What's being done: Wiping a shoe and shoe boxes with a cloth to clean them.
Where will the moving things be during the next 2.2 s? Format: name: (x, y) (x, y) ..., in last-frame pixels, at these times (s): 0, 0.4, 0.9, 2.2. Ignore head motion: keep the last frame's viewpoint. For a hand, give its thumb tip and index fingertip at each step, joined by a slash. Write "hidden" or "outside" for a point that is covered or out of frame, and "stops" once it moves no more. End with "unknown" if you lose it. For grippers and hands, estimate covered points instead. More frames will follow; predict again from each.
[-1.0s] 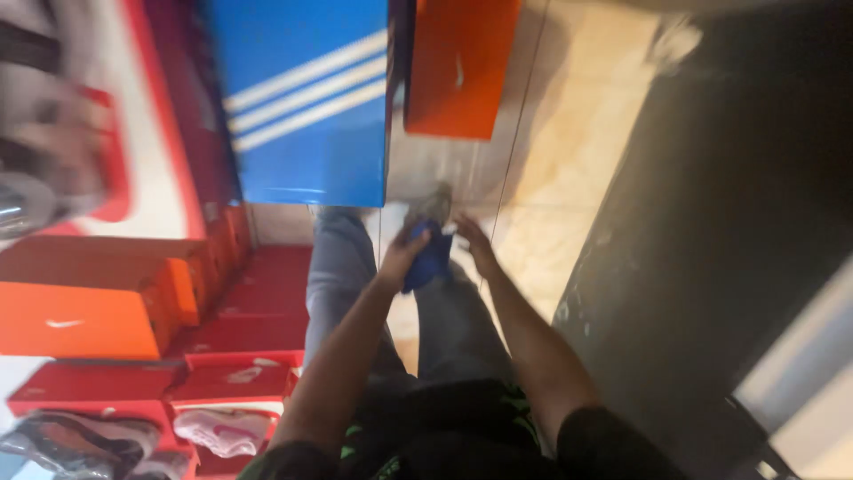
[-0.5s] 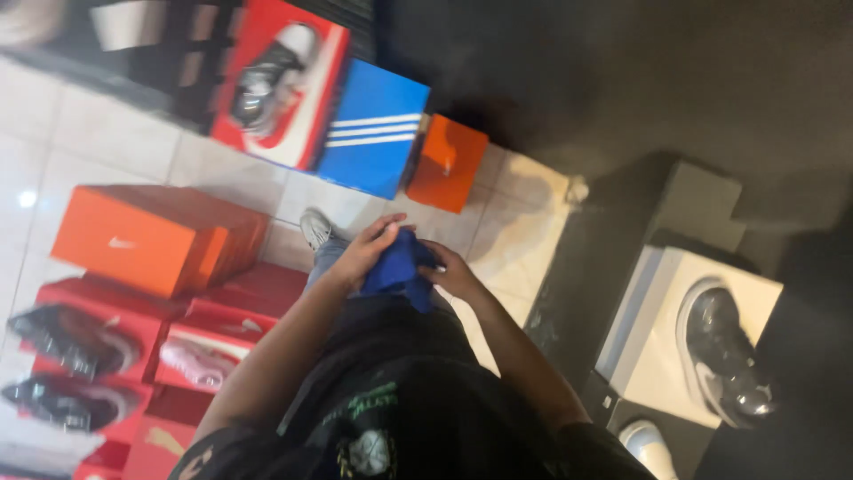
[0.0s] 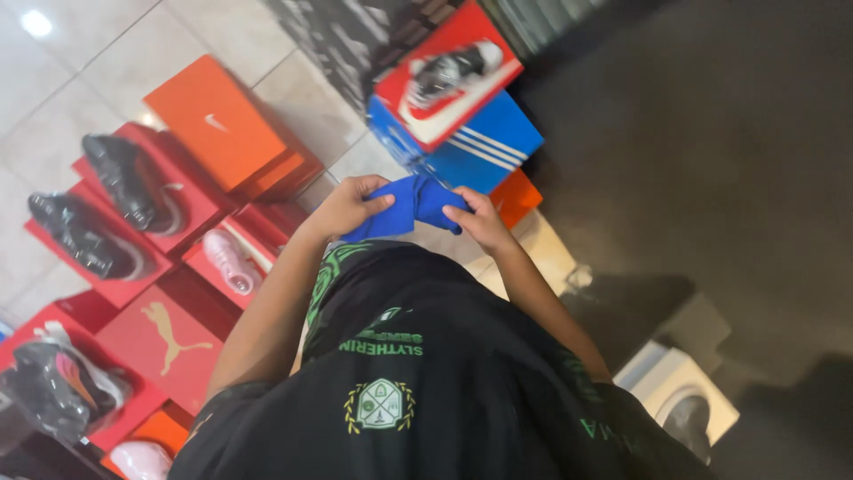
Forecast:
blue cloth: (407, 207) (300, 168) (251, 139) (237, 97)
left hand: (394, 201)/(399, 191) (256, 142)/(273, 131) (243, 176)/(194, 136) (259, 172)/(274, 181)
right hand: (443, 207)/(444, 202) (340, 195)/(332, 172) (263, 65)/(249, 83) (244, 98)/(236, 86)

